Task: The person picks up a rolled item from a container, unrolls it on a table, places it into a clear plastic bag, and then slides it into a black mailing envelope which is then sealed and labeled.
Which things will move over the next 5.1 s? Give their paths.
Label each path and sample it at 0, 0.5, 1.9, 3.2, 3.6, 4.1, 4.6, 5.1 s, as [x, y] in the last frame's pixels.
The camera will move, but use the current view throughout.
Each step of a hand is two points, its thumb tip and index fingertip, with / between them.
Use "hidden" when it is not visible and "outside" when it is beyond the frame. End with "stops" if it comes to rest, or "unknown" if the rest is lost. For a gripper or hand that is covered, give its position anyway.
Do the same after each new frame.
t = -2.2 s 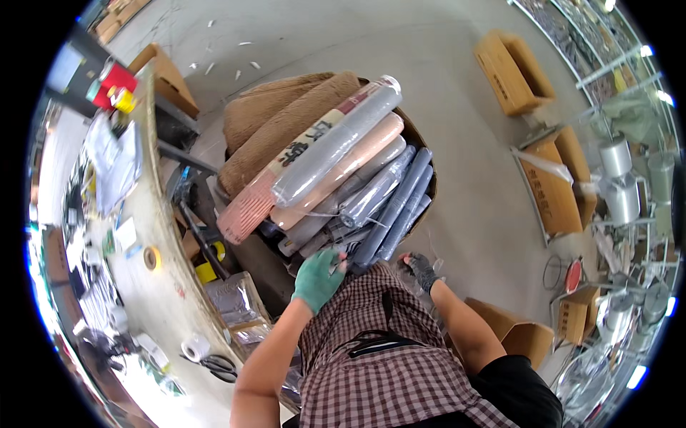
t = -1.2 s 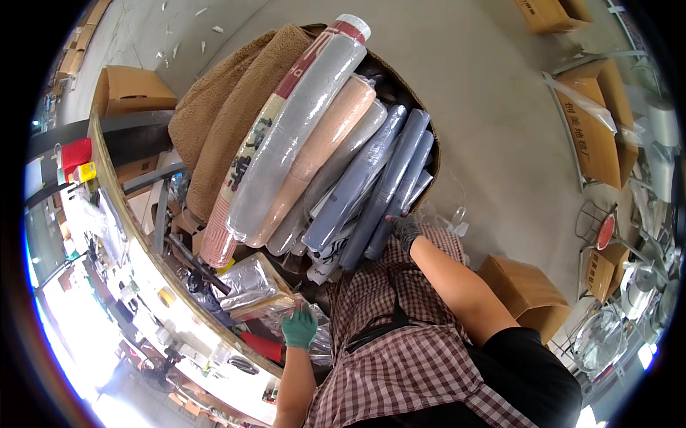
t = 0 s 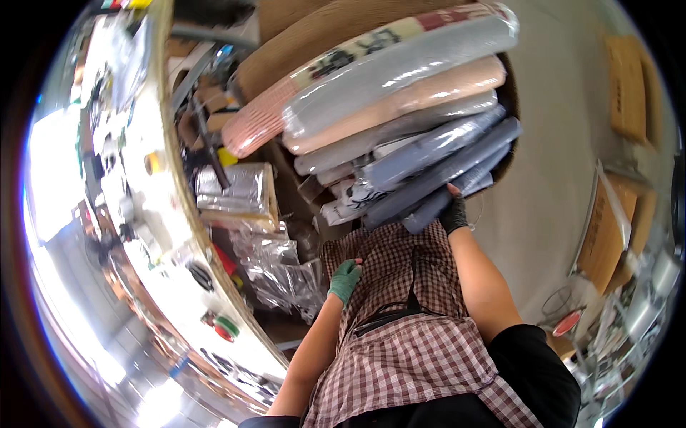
rolled blue-grey mat: [446, 172] [445, 219] [257, 347] [244, 359] [244, 359] [245, 359] [218, 382] [244, 400]
rolled blue-grey mat: [456, 189] [479, 215] [244, 351] [233, 362] [232, 359] [226, 346] [201, 368] [201, 368]
left hand: [359, 265]/[360, 260] [363, 293]/[360, 283] [281, 375]/[279, 362] [261, 380]/[261, 364] [260, 381]/[258, 366] [255, 378]/[258, 364] [242, 406]/[230, 406] [238, 421]/[232, 423]
right hand: [450, 184]/[441, 177] [473, 213]/[462, 199] [267, 353]/[276, 346] [238, 370]/[248, 362] [235, 368]/[248, 363] [231, 357]/[234, 348] [234, 401]/[222, 390] [263, 405]/[250, 401]

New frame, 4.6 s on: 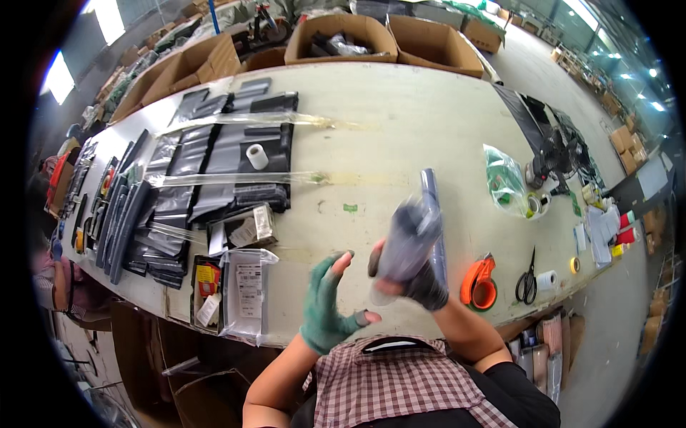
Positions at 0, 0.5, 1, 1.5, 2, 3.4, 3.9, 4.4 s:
rolled blue-grey mat: [405, 246] [386, 318] [377, 340] [400, 359] [397, 372] [398, 252] stops
rolled blue-grey mat: [433, 209] [433, 209] [433, 209] [433, 209] [433, 209] [448, 242] [441, 314] [460, 340]
clear plastic sleeve: hidden hidden hidden hidden hidden [447, 241] [427, 310] [434, 331]
left hand: [386, 321]/[354, 264] [407, 346]/[388, 320] [397, 372]/[377, 346] [390, 375]/[399, 374] outside/[370, 424] [296, 385]/[285, 382] [461, 338]/[451, 304] [450, 359]/[435, 331]
right hand: [379, 290]/[377, 243] [363, 348]/[352, 311] [376, 367]/[365, 314] [421, 381]/[394, 365] [420, 424]/[425, 408] [433, 238]/[447, 224] [403, 333]/[408, 279] [421, 337]/[407, 322]

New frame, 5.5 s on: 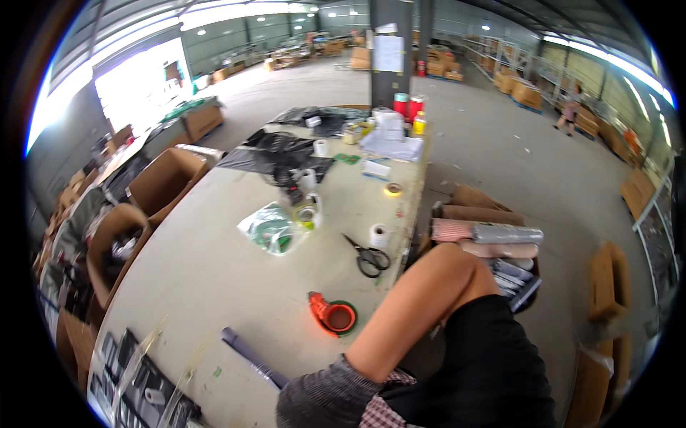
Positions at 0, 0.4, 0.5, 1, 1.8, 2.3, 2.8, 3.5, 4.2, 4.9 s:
rolled blue-grey mat: [258, 363] [258, 363] [258, 363] [258, 363] [258, 363] [258, 363] [272, 381] [261, 399] [230, 392] [235, 380]
rolled blue-grey mat: outside outside [281, 427] [301, 410] [272, 345] [274, 339] [272, 325] stops
clear plastic sleeve: hidden hidden hidden [320, 411] outside hidden hidden hidden hidden hidden
left hand: outside outside outside [330, 414]/[313, 407] outside outside [296, 394]/[267, 379] [279, 406]/[259, 402] [273, 399]/[242, 395] [251, 395]/[236, 384]
right hand: outside outside outside/[325, 425] [292, 392]/[291, 384] [247, 299]/[252, 303] [298, 355]/[275, 342] [321, 350]/[305, 345] [268, 394]/[257, 388] [201, 317]/[197, 323] [381, 338]/[383, 334]

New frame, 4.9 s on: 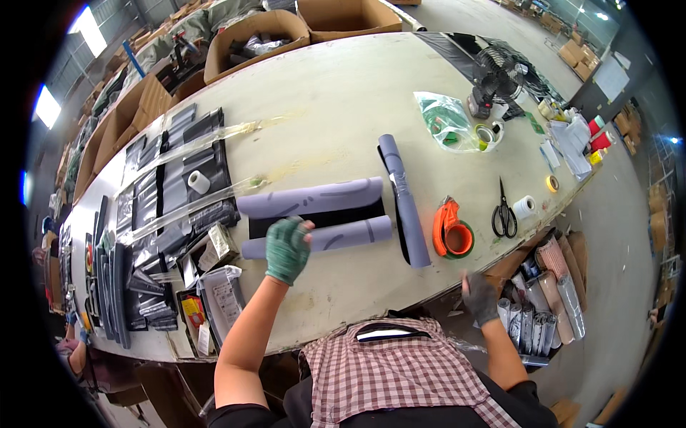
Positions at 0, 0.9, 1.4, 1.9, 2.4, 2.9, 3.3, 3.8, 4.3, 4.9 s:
rolled blue-grey mat: [316, 218] [320, 228] [329, 196] [330, 215] [332, 219] [334, 216] [335, 214] [333, 215] [335, 219] [315, 179]
rolled blue-grey mat: [404, 200] [403, 196] [348, 220] [339, 254] [350, 282] [360, 279] [359, 273] hidden hidden hidden
left hand: [312, 241]/[311, 222] [317, 299]/[324, 276] [358, 274]/[363, 260] [348, 315]/[357, 301] [336, 325]/[339, 316] [329, 324]/[330, 320] [314, 290]/[309, 291] [304, 268]/[299, 265] [334, 262]/[315, 254] [291, 179]/[288, 184]
right hand: [458, 285]/[462, 284] [405, 218]/[403, 189] [369, 223]/[363, 200] [359, 259]/[343, 239] [370, 287]/[356, 265] [369, 289]/[356, 269] [370, 276]/[366, 256] [375, 269]/[363, 248] [358, 255]/[367, 232] [326, 199]/[325, 186]

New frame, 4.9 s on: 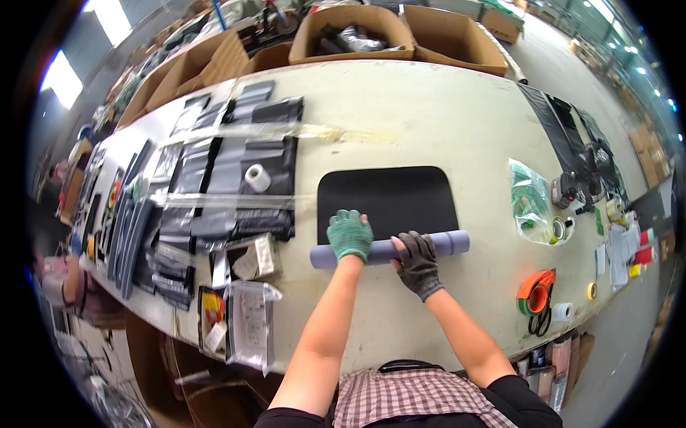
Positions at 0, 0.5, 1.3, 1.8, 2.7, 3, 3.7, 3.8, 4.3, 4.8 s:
rolled blue-grey mat: [388, 227] [381, 202] [397, 321] [402, 337] [397, 336] [399, 337] [397, 294] [398, 286] [399, 219] [390, 203]
small white stretch film roll: [563, 311] [563, 311] [500, 283] [410, 312] [396, 359] [398, 361] [401, 334] [396, 311] [395, 210] [388, 207]
left hand: [362, 216]/[356, 219] [372, 228]/[365, 202] [392, 344]/[385, 318] [411, 326]/[409, 327] [393, 327]/[385, 328] [390, 323]/[383, 319] [365, 279]/[360, 276] [373, 271]/[368, 268] [378, 233]/[375, 223] [374, 180]/[363, 192]
right hand: [393, 253]/[397, 240] [403, 199]/[402, 197] [495, 284]/[496, 278] [415, 309]/[410, 296] [396, 357]/[392, 346] [400, 357]/[394, 349] [400, 319]/[397, 314] [399, 300]/[397, 294] [393, 212]/[399, 208] [391, 204]/[392, 202]

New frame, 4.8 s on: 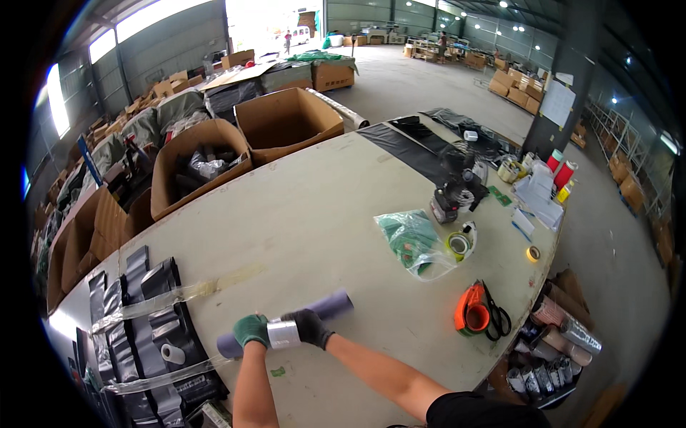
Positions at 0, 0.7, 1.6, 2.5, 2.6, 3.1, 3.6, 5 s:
rolled blue-grey mat: [287, 324] [339, 387] [354, 383] [286, 382] hidden hidden hidden hidden
small white stretch film roll: [283, 334] [319, 387] [513, 304] hidden hidden hidden hidden hidden
clear plastic bag: hidden hidden hidden [356, 362] [356, 362] [358, 361] [364, 361] [370, 357]
left hand: [260, 313]/[260, 327] [340, 410]/[320, 401] [357, 406]/[334, 396] [389, 413]/[382, 411] [390, 392]/[380, 392] [382, 376]/[365, 362] [376, 371]/[375, 365] [395, 367]/[395, 356]
right hand: [284, 330]/[285, 327] [322, 383]/[321, 375] [512, 301]/[518, 299] outside outside [414, 426]/[413, 425] [400, 392]/[395, 393] [371, 391]/[367, 388]

